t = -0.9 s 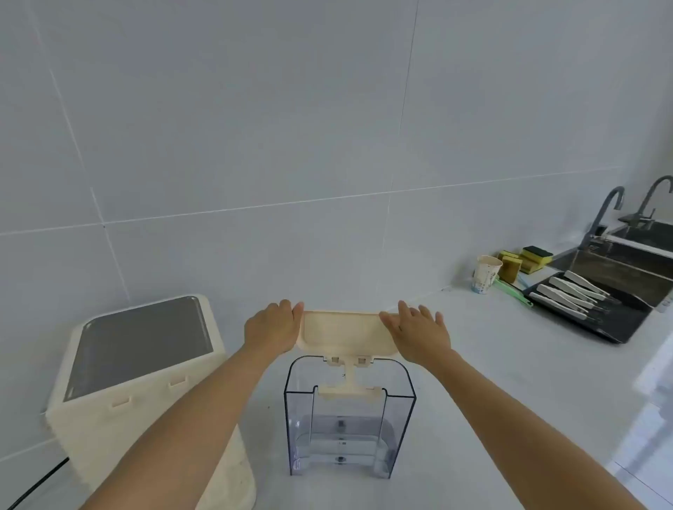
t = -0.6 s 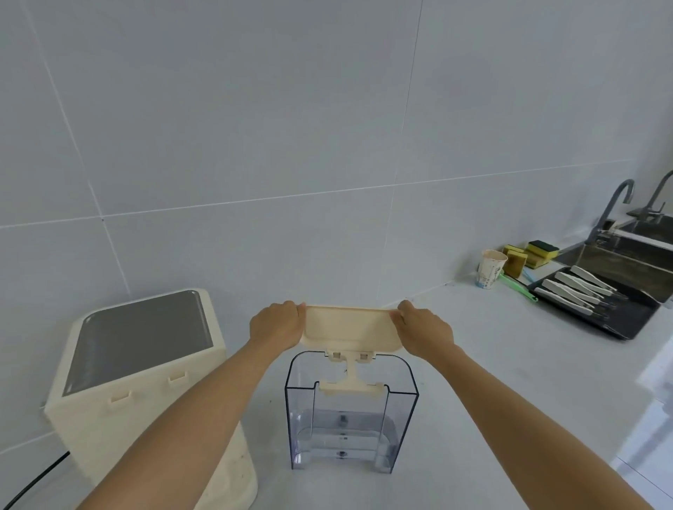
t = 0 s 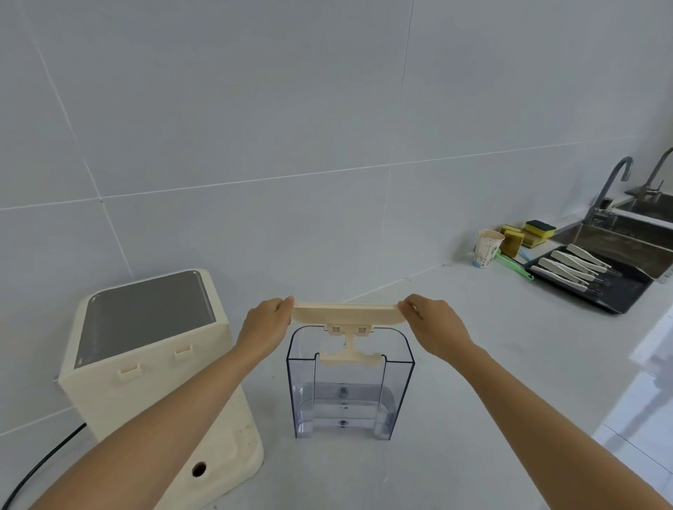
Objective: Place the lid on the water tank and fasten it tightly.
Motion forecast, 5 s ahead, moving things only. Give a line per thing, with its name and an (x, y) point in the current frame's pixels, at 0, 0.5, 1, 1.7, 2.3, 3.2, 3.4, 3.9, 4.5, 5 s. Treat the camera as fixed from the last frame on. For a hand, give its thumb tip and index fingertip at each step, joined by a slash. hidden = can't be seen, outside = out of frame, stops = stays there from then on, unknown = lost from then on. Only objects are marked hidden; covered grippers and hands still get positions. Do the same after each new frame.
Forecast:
cream tank lid: (348, 313) (346, 338) (349, 343) (346, 341) (343, 358) (336, 368) (332, 367) (331, 366) (326, 370) (337, 378)
clear plastic water tank: (348, 387) (348, 387) (348, 387) (348, 394) (343, 410) (342, 440) (336, 446) (333, 447) (327, 430) (339, 433)
left hand: (288, 297)/(285, 323) (283, 335)/(277, 359) (284, 345)/(282, 367) (322, 344)/(285, 353) (317, 332)/(302, 328) (340, 413)/(360, 354) (361, 448)/(381, 391) (362, 415)/(373, 409) (306, 416)/(313, 365) (311, 414)/(295, 351)
right hand: (405, 300)/(408, 314) (403, 343)/(401, 333) (396, 364)/(399, 336) (374, 331)/(380, 334) (357, 377)/(357, 379) (325, 316)/(335, 297) (299, 325)/(302, 311) (299, 328)/(297, 317) (353, 324)/(363, 329) (386, 347)/(390, 353)

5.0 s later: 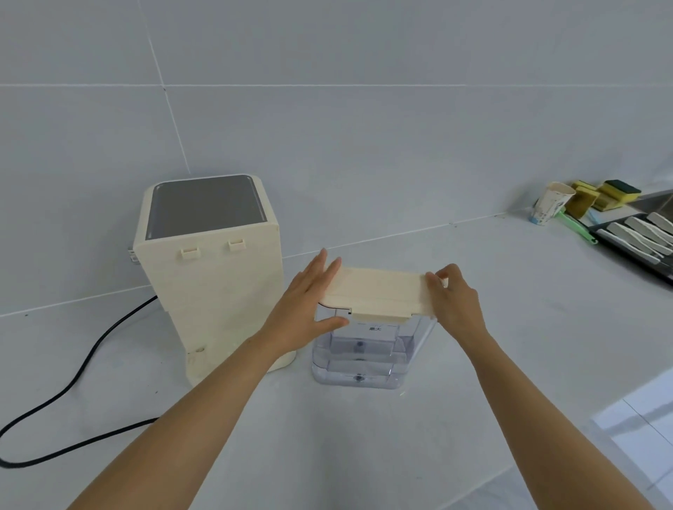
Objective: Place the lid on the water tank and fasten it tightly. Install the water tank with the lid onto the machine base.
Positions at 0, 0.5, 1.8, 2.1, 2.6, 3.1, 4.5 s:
cream tank lid: (377, 291) (378, 291) (272, 220) (229, 215) (220, 228) (223, 246) (223, 255)
clear plastic water tank: (368, 345) (369, 345) (276, 294) (234, 291) (222, 296) (227, 307) (226, 316)
left hand: (349, 318)/(341, 257) (346, 337)/(322, 280) (247, 300)/(222, 250) (207, 299)/(184, 258) (195, 305)/(178, 263) (201, 318)/(186, 283) (201, 323)/(183, 287)
right hand: (430, 272)/(433, 279) (413, 314)/(419, 282) (307, 298)/(322, 254) (269, 293)/(271, 261) (259, 298)/(271, 274) (258, 309)/(270, 276) (260, 314)/(273, 283)

